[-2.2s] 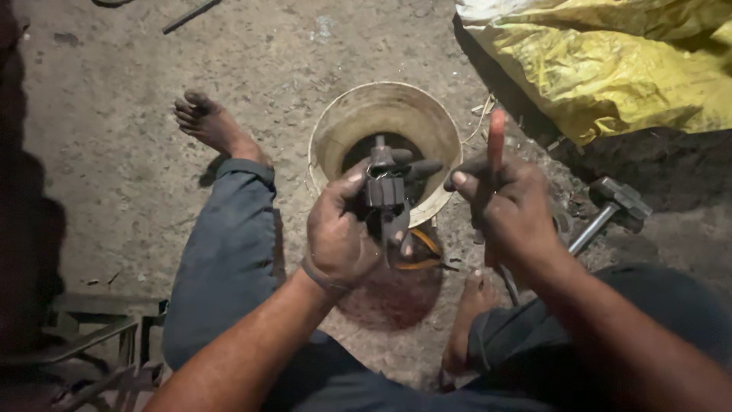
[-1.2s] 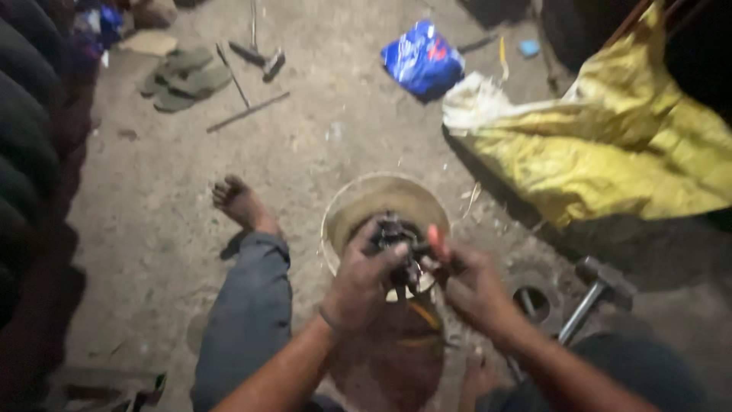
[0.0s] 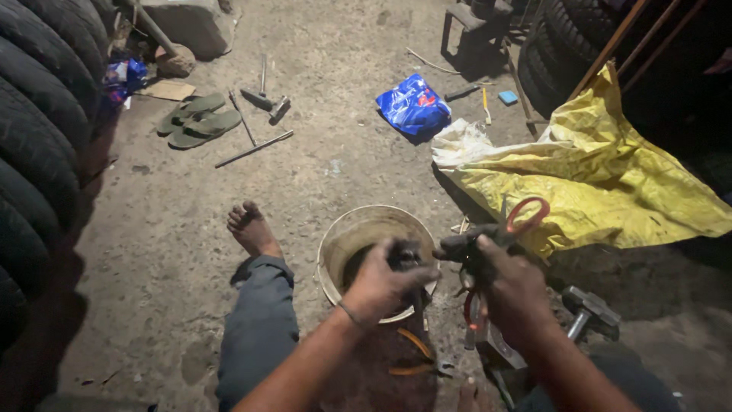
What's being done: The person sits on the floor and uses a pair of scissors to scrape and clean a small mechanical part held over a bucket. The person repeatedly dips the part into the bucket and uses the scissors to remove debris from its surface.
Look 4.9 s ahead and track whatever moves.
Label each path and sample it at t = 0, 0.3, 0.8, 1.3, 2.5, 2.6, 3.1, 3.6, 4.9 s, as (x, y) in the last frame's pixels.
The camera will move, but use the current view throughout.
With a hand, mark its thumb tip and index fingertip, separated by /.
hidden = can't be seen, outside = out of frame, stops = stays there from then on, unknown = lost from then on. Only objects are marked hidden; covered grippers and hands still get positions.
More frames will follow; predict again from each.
dark metal motor armature: (408, 261) (399, 256) (405, 269) (399, 260) (347, 251) (353, 251) (365, 260) (368, 259) (397, 259)
orange-handled scissors: (498, 246) (471, 263) (476, 263) (476, 253) (451, 260) (421, 268) (417, 276) (415, 281) (485, 246)
left hand: (432, 274)/(418, 253) (399, 239)/(402, 235) (424, 272)/(415, 259) (390, 243)/(399, 239) (341, 230)/(345, 225) (348, 231)/(351, 226) (370, 241)/(368, 234) (380, 248)/(376, 238) (387, 260)/(398, 240)
right hand: (481, 244)/(463, 244) (457, 252)/(447, 266) (458, 242)/(453, 246) (452, 254)/(453, 256) (439, 245)/(428, 252) (407, 266)/(406, 266) (410, 274)/(414, 274) (406, 276)/(412, 275) (467, 233)/(458, 235)

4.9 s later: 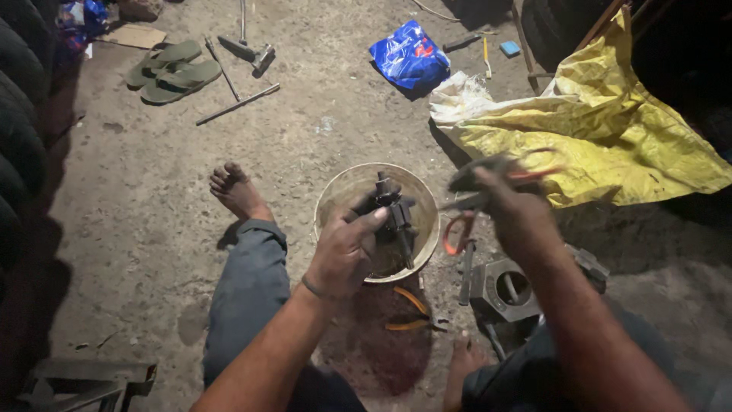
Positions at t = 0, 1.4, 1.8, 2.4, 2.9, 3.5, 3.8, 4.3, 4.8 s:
dark metal motor armature: (395, 214) (411, 224) (399, 213) (401, 222) (405, 224) (385, 218) (344, 184) (393, 200) (401, 211)
orange-handled scissors: (489, 197) (482, 207) (447, 224) (494, 199) (524, 174) (568, 171) (507, 164) (428, 211) (463, 197)
left hand: (384, 215)/(395, 193) (415, 246)/(410, 207) (399, 221)/(399, 189) (414, 233)/(404, 201) (397, 222)/(405, 200) (400, 219)/(389, 195) (345, 171)/(344, 168) (394, 201)/(396, 180) (407, 224)/(414, 196)
right hand: (470, 183)/(460, 186) (464, 208)/(457, 201) (422, 240)/(416, 218) (463, 197)/(455, 198) (495, 172)/(497, 168) (529, 168)/(522, 170) (489, 175)/(492, 172) (422, 226)/(417, 213) (443, 198)/(448, 186)

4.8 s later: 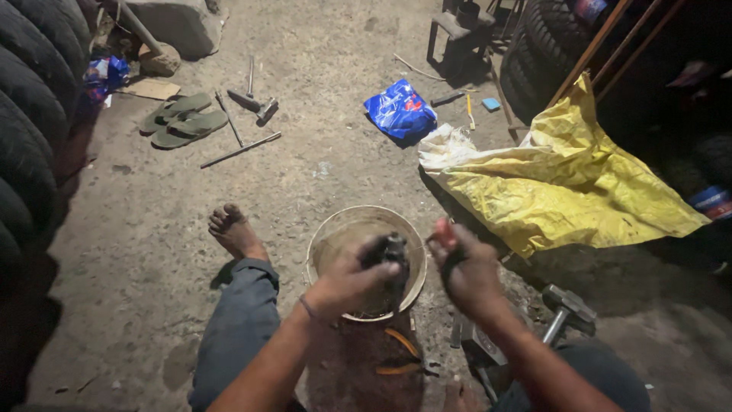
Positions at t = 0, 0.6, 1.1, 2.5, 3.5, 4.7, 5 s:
dark metal motor armature: (392, 259) (376, 267) (309, 215) (366, 247) (388, 269) (399, 278) (397, 274)
orange-handled scissors: (447, 246) (499, 225) (517, 222) (476, 242) (469, 279) (453, 281) (457, 277)
left hand: (397, 270)/(403, 244) (368, 261)/(377, 241) (298, 210)/(308, 201) (371, 261)/(363, 220) (409, 285)/(383, 243) (404, 295)/(395, 256) (400, 287)/(394, 252)
right hand: (430, 247)/(434, 236) (474, 219)/(468, 227) (492, 212)/(490, 214) (447, 225)/(439, 234) (428, 265)/(417, 257) (412, 275)/(411, 269) (421, 266)/(417, 268)

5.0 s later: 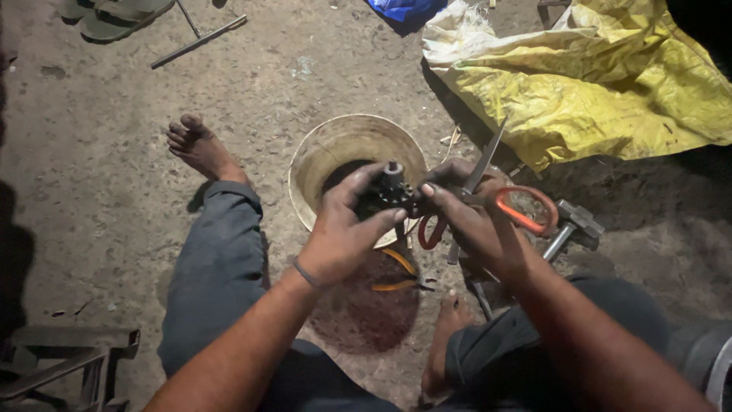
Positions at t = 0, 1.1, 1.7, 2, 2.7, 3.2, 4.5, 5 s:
dark metal motor armature: (396, 197) (354, 175) (363, 151) (354, 166) (391, 202) (407, 214) (410, 227) (408, 226)
orange-handled scissors: (471, 200) (473, 210) (484, 198) (462, 175) (505, 216) (497, 229) (491, 230) (483, 228)
left hand: (400, 213)/(393, 168) (350, 166)/(353, 156) (374, 168)/(358, 140) (372, 184)/(365, 156) (394, 202)/(410, 173) (420, 230)/(413, 190) (416, 243)/(406, 208) (417, 243)/(402, 208)
right hand: (427, 188)/(421, 188) (433, 184)/(435, 186) (437, 166)/(435, 145) (452, 146)/(439, 142) (469, 191)/(469, 167) (456, 216)/(447, 205) (455, 227)/(447, 226) (452, 224)/(447, 223)

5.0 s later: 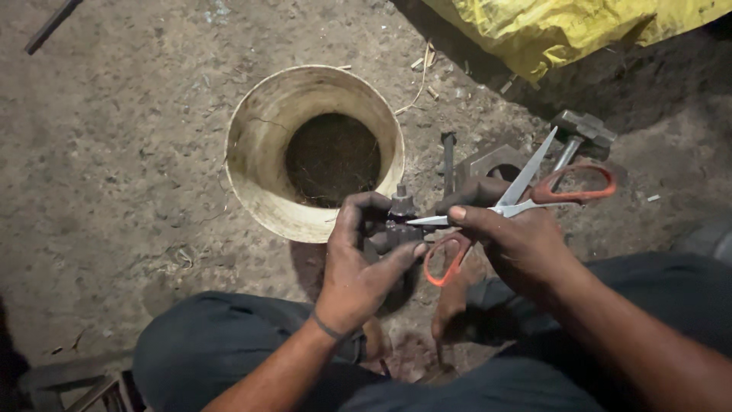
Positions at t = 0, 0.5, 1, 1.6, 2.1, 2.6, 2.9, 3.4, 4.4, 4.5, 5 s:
dark metal motor armature: (401, 229) (409, 226) (415, 222) (309, 155) (336, 157) (367, 164) (321, 152) (349, 171) (375, 183) (373, 184) (363, 171)
orange-handled scissors: (499, 212) (495, 199) (502, 197) (513, 177) (546, 172) (430, 187) (428, 207) (432, 194) (446, 190) (446, 187) (429, 201)
left hand: (417, 249)/(390, 205) (422, 250)/(399, 191) (407, 228)/(408, 188) (328, 165)/(299, 136) (334, 164)/(325, 141) (361, 171)/(357, 150) (316, 149)/(311, 134) (355, 161)/(341, 163) (371, 166)/(366, 155) (371, 166)/(365, 157) (381, 176)/(355, 153)
right hand: (457, 214)/(450, 210) (466, 181)/(456, 190) (471, 176)/(463, 187) (470, 169)/(456, 181) (520, 149)/(483, 178) (404, 198)/(415, 187) (406, 212)/(412, 201) (395, 199)/(405, 186) (410, 206)/(418, 209) (410, 203)/(416, 206) (412, 201)/(437, 193)

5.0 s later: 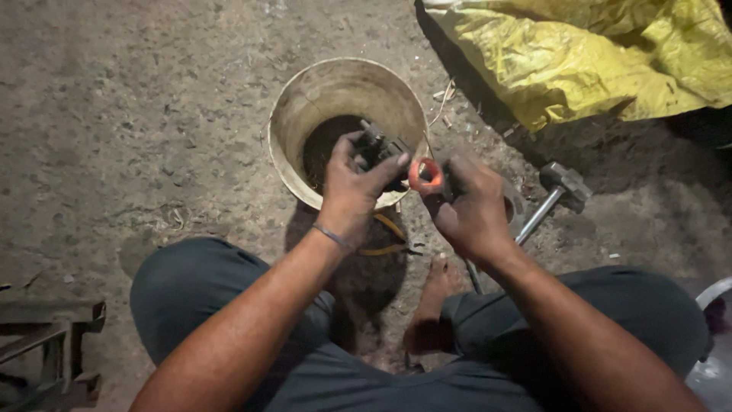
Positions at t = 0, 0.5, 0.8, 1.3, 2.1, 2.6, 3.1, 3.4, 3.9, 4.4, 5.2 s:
dark metal motor armature: (385, 151) (403, 166) (404, 176) (409, 173) (405, 179) (398, 169) (405, 174) (414, 176) (417, 185) (393, 181) (390, 157)
orange-handled scissors: (436, 189) (504, 164) (515, 163) (502, 162) (491, 154) (514, 147) (439, 177) (459, 173) (448, 187) (469, 167) (443, 158)
left hand: (402, 157)/(380, 136) (418, 178)/(404, 150) (424, 184)/(406, 155) (421, 188)/(408, 153) (414, 174)/(404, 154) (392, 160)/(401, 148) (407, 167)/(409, 143) (407, 163)/(422, 148) (415, 168)/(423, 153) (422, 193)/(395, 162) (408, 156)/(399, 143)
right hand: (422, 186)/(444, 183) (501, 148)/(483, 152) (481, 163)/(482, 156) (464, 158)/(461, 155) (467, 162)/(458, 156) (474, 151)/(469, 142) (443, 196)/(433, 166) (454, 188)/(443, 154) (450, 195)/(454, 173) (468, 181)/(473, 169) (448, 183)/(449, 156)

